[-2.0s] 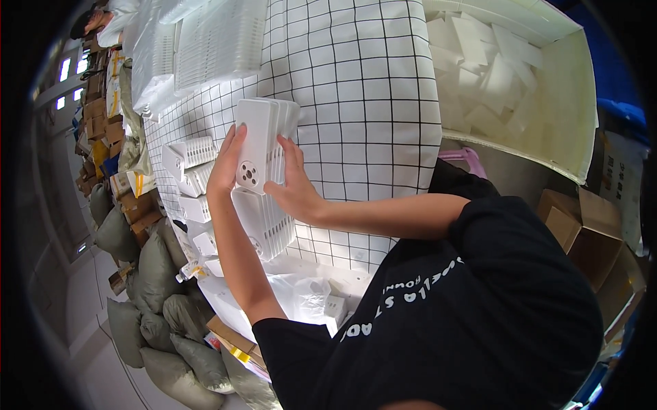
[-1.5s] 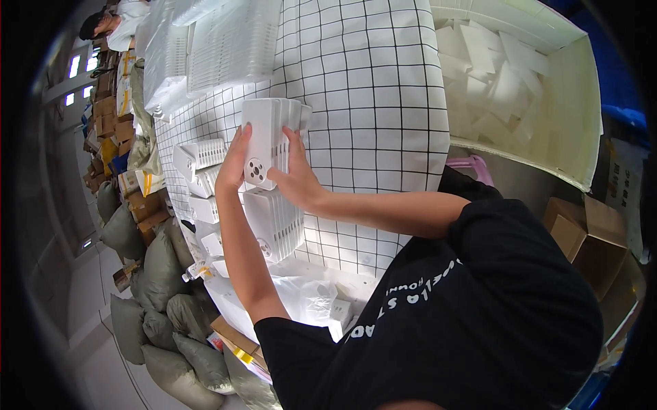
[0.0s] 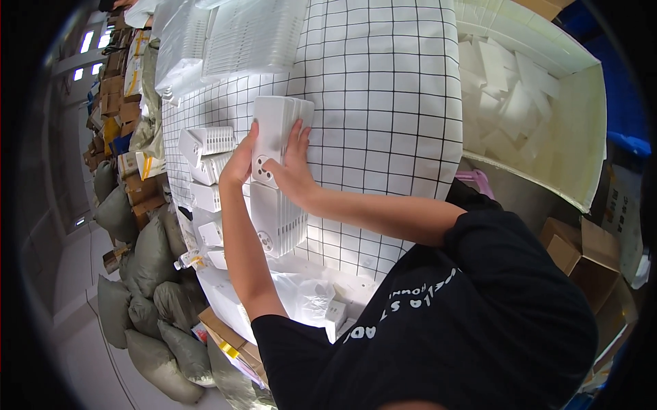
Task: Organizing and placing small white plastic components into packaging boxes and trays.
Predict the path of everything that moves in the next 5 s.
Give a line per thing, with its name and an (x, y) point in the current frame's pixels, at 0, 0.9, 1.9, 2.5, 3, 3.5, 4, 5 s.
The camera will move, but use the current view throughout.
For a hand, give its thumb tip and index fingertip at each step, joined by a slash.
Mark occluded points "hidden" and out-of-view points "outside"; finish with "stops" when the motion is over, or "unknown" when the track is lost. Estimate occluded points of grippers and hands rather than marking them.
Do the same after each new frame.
stack of white phone cases: (279, 138) (270, 150) stops
stack of white phone cases: hidden (360, 356) (374, 340) (365, 287) (323, 238) (316, 271) stops
white phone case: hidden hidden hidden hidden hidden (342, 281) (397, 278) (392, 287)
left hand: (252, 121)/(268, 130) outside (402, 343)/(400, 322) (378, 312)/(367, 290) (325, 258)/(312, 259) (374, 273)/(347, 271) (422, 277)/(389, 271) (384, 274)/(349, 271)
right hand: (265, 162)/(304, 121) (350, 316)/(329, 308) (367, 338)/(339, 330) (363, 283)/(340, 245) (340, 215)/(293, 199) (382, 274)/(322, 256) (447, 169)/(434, 144) (387, 282)/(339, 262)

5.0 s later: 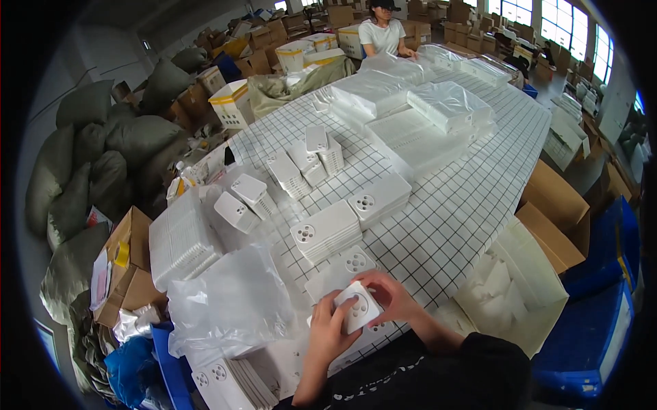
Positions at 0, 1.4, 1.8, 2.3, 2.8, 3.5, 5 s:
white phone case: (349, 310) (355, 328) (360, 329) (360, 329) hidden hidden hidden
white phone case: hidden hidden hidden (340, 279) (349, 316) (358, 327) (332, 337)
left hand: (361, 327)/(355, 298) (370, 341)/(361, 314) (364, 336)/(360, 318) (349, 321)/(344, 304) (366, 336)/(351, 311) (373, 342)/(362, 318) (387, 349)/(385, 325)
right hand: (368, 328)/(361, 285) (491, 289)/(510, 272) (368, 286)/(354, 262) (361, 290)/(358, 275) (363, 324)/(363, 296) (442, 272)/(449, 251) (437, 316)/(434, 291)

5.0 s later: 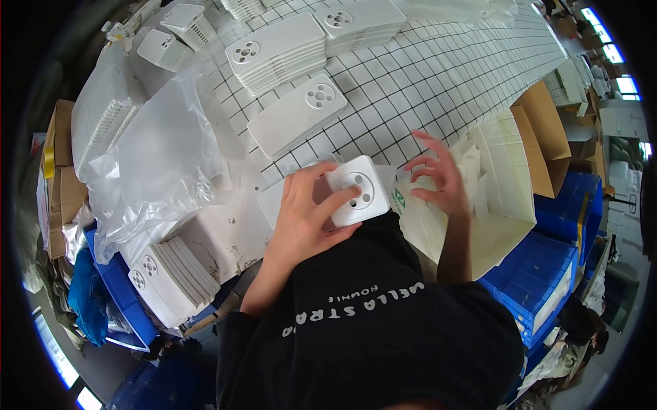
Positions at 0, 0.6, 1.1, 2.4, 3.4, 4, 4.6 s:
white phone case: (344, 195) (316, 182) (315, 185) hidden hidden hidden hidden
white phone case: hidden hidden hidden hidden (296, 126) (302, 191) (309, 183)
translucent foam sheet: (395, 179) (493, 173) hidden hidden hidden hidden hidden
left hand: (347, 221)/(350, 188) (332, 201)/(329, 159) (322, 209)/(315, 167) (323, 216)/(312, 176) (293, 204)/(281, 170) (315, 215)/(313, 182) (323, 209)/(314, 162)
right hand: (416, 187)/(420, 153) (496, 184)/(500, 169) (337, 125)/(319, 80) (411, 156)/(415, 129) (329, 147)/(309, 96) (330, 224)/(311, 148) (500, 167)/(511, 158)

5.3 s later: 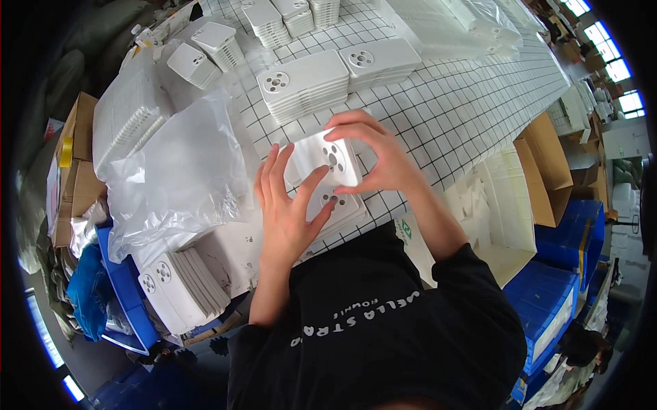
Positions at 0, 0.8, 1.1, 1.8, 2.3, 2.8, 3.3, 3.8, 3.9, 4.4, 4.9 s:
white phone case: (320, 162) (325, 204) (325, 204) hidden hidden hidden hidden hidden hidden hidden hidden
white phone case: hidden (324, 139) (319, 145) (327, 189) (324, 207) (324, 207) hidden hidden hidden hidden hidden
white phone case: hidden hidden hidden hidden (322, 144) (319, 143) (342, 177) (348, 204) (332, 194) (327, 194) hidden
translucent foam sheet: hidden (458, 150) (494, 185) hidden hidden hidden hidden hidden hidden hidden hidden
translucent foam sheet: hidden hidden hidden hidden (469, 162) (472, 176) hidden hidden hidden hidden hidden
translucent foam sheet: hidden hidden hidden hidden hidden hidden hidden (417, 159) (468, 172) hidden hidden
left hand: (322, 198)/(318, 167) (333, 185)/(323, 152) (335, 160)/(334, 136) (338, 218)/(330, 180) (329, 175)/(319, 144) (330, 161)/(330, 131) (345, 202)/(353, 172) (362, 231)/(373, 191) (347, 215)/(345, 173) (326, 194)/(314, 162) (318, 183)/(321, 152)
right hand: (340, 191)/(324, 136) (459, 180)/(475, 157) (474, 193)/(489, 178) (352, 161)/(339, 153) (483, 182)/(488, 170) (467, 172)/(472, 160) (369, 159)/(357, 141) (436, 191)/(440, 182) (475, 198)/(481, 191) (359, 140)/(352, 116) (338, 172)/(328, 132)

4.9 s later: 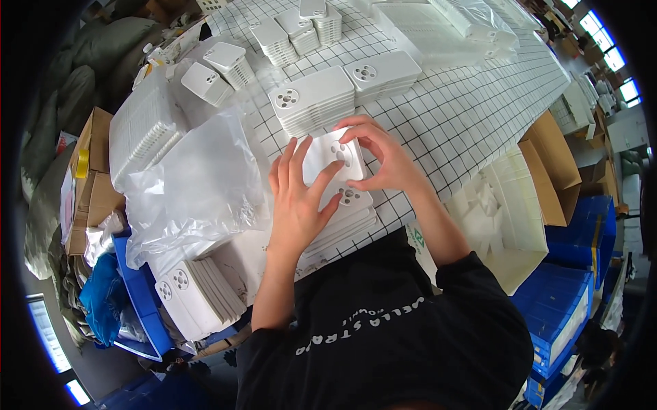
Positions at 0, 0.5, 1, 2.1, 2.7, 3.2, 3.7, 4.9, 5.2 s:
stack of white phone cases: hidden hidden (337, 213) (333, 208) (331, 203) (332, 203) (326, 200) stops
white phone case: (328, 159) (331, 184) (337, 198) hidden hidden hidden hidden hidden hidden
left hand: (331, 192)/(333, 162) (337, 215)/(324, 176) (348, 210)/(334, 179) (322, 239)/(275, 209) (342, 238)/(287, 204) (335, 240)/(325, 221) (336, 235)/(287, 203) (310, 234)/(275, 198) (310, 228)/(282, 194)
right hand: (349, 182)/(339, 144) (414, 150)/(426, 126) (508, 206)/(518, 203) (364, 216)/(361, 170) (359, 188)/(355, 154) (351, 191)/(352, 160) (349, 192)/(349, 154) (348, 191)/(354, 152) (349, 196)/(351, 151)

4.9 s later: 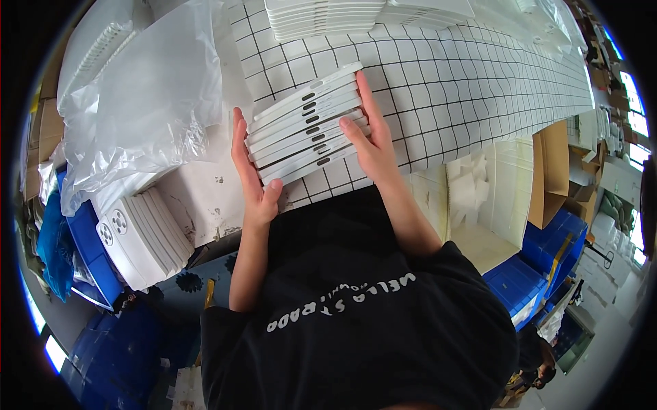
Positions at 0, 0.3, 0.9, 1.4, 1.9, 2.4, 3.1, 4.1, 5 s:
stack of white phone cases: (308, 125) (308, 124) (307, 116) (307, 123) (308, 125) (307, 125) (307, 129) (304, 112) (305, 109)
left hand: (278, 173)/(239, 116) (280, 162)/(249, 112) (268, 144)/(249, 109) (269, 170)/(241, 116) (270, 165)/(240, 122) (266, 159)/(237, 123) (266, 164)/(232, 112) (253, 135)/(237, 90) (259, 140)/(234, 81)
right hand: (339, 122)/(358, 75) (340, 129)/(356, 72) (343, 139)/(362, 82) (344, 130)/(353, 64) (347, 135)/(356, 73) (347, 134)/(354, 73) (349, 130)/(355, 70) (353, 102)/(354, 59) (350, 114)/(360, 55)

